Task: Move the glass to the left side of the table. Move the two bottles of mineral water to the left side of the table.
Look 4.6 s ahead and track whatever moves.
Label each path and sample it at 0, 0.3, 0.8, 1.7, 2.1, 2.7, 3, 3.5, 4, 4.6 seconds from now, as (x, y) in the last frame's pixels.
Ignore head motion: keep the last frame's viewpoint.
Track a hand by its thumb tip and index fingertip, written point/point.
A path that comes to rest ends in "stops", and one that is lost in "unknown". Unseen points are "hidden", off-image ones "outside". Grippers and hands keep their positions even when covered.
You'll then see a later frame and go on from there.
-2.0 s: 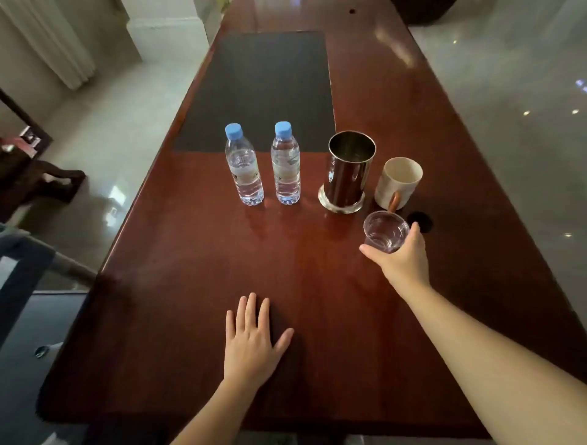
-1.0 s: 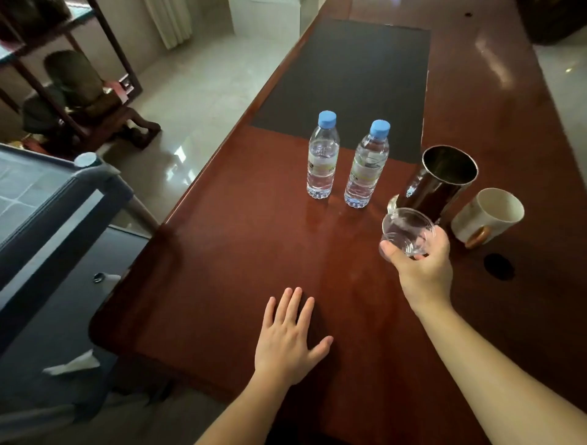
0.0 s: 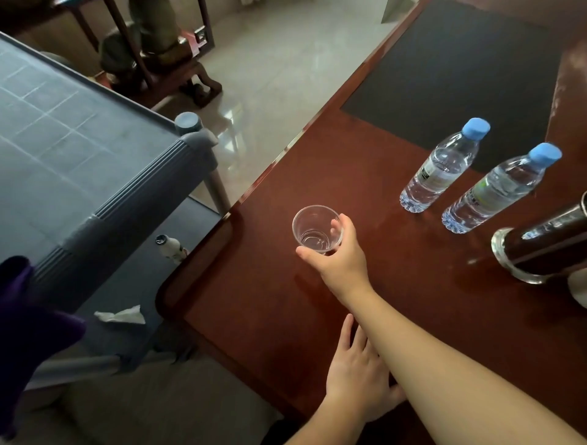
water bottle with blue cap: (441, 168) (441, 168) (441, 168) (441, 168) (441, 168) (441, 164) (387, 131) (210, 204) (182, 264) (185, 262)
water bottle with blue cap: (497, 190) (497, 190) (497, 190) (497, 190) (497, 190) (485, 184) (449, 166) (314, 157) (242, 195) (233, 213)
left hand: (404, 373)/(393, 327) (412, 371)/(399, 326) (425, 320)/(421, 278) (477, 189)/(443, 162) (498, 161)/(434, 125) (475, 155)/(456, 132) (424, 114)/(395, 91) (238, 189)/(203, 164) (203, 249)/(167, 232) (211, 253)/(160, 225)
right hand: (297, 250)/(338, 214) (300, 252)/(348, 211) (407, 224)/(436, 201) (509, 213)/(552, 201) (509, 169)/(553, 170) (479, 160)/(499, 155) (443, 143)/(460, 139) (296, 138)/(314, 126) (207, 185)/(226, 167) (190, 212)/(212, 187)

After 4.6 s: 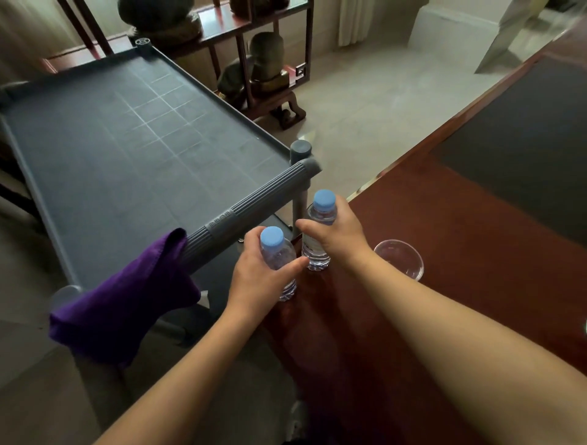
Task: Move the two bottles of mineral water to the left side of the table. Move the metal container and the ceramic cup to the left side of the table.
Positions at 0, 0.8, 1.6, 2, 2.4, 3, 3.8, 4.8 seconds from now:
shiny metal container: outside outside outside outside outside outside (545, 208) (369, 198)
cream ceramic mug with brown handle: outside outside outside outside outside outside outside (430, 181)
left hand: (308, 261)/(272, 228) (461, 230)/(425, 188) outside outside outside outside outside/(532, 176) (401, 210)/(349, 178)
right hand: (296, 223)/(315, 206) (489, 246)/(513, 210) outside outside outside outside outside (409, 205)/(436, 173)

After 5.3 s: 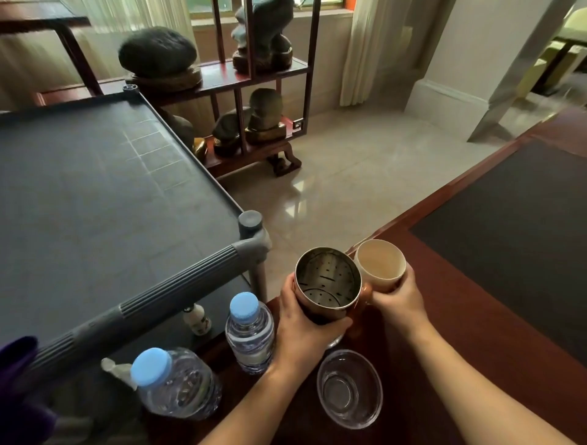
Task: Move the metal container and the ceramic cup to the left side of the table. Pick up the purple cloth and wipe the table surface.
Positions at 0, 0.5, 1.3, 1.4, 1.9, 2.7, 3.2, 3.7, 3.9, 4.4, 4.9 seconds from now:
cream ceramic mug with brown handle: (379, 267) (381, 282) (379, 286) stops
purple cloth: (20, 393) (20, 393) (20, 393) (20, 393) (20, 393) (52, 358) (76, 356) (64, 334) (86, 318) (272, 289) outside
left hand: (352, 326)/(299, 270) (356, 329)/(295, 263) (386, 347)/(342, 283) (363, 363)/(310, 290) outside outside outside outside outside unknown
right hand: (358, 292)/(386, 257) (356, 310)/(389, 273) (437, 316)/(458, 281) (441, 330)/(466, 286) (320, 419)/(350, 333) outside/(3, 379) outside outside outside outside outside

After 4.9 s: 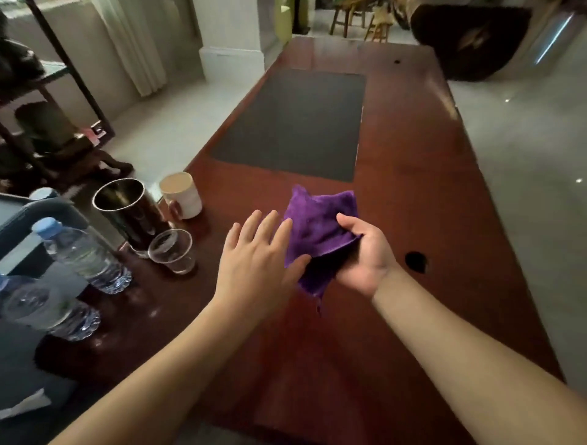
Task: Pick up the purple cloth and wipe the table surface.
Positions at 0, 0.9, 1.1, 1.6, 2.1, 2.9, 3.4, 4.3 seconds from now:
purple cloth: (320, 234) (483, 313) (461, 287) (414, 324) (417, 310) (376, 308) (405, 297) (399, 301)
left hand: (303, 260)/(282, 225) (307, 317)/(289, 292) (305, 319)/(289, 292) (304, 323)/(287, 298) (304, 321)/(286, 300) (301, 325)/(286, 300) stops
right hand: (331, 222)/(309, 219) (491, 305)/(489, 296) (458, 306)/(454, 295) (396, 309)/(402, 292) (409, 282)/(417, 276) (354, 299)/(364, 281) (381, 271)/(402, 267) (383, 281)/(387, 274)

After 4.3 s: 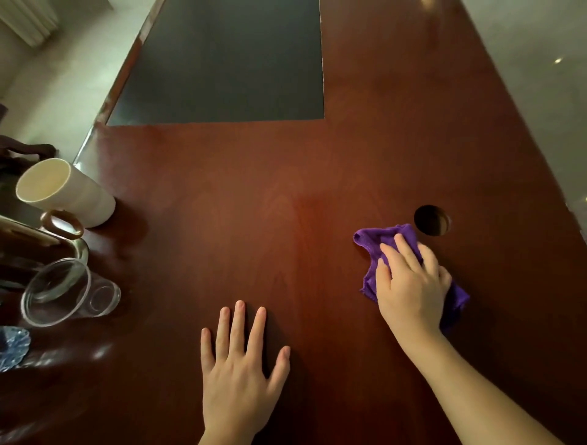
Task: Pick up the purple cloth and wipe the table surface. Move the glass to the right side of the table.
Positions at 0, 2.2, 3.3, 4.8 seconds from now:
purple cloth: (408, 273) (246, 190) (400, 342) hidden
left hand: (284, 353)/(261, 314) (345, 318)/(318, 300) (285, 351)/(261, 314) unknown
right hand: (387, 261)/(390, 247) (219, 195)/(222, 176) (358, 354)/(360, 322) unknown

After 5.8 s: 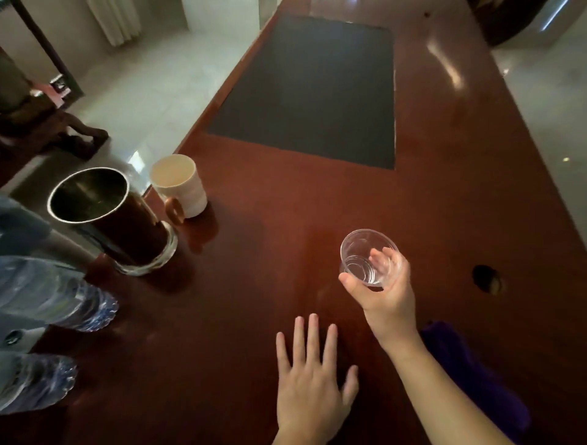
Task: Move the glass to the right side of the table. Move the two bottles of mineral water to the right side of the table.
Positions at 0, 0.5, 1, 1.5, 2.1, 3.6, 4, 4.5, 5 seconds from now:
water bottle with blue cap: (26, 383) (26, 383) (26, 383) (26, 383) (26, 383) (18, 344) (82, 321) (245, 252) (392, 190)
water bottle with blue cap: (50, 295) (50, 295) (50, 295) (50, 295) (50, 295) (97, 276) (168, 269) (332, 213) (474, 208)

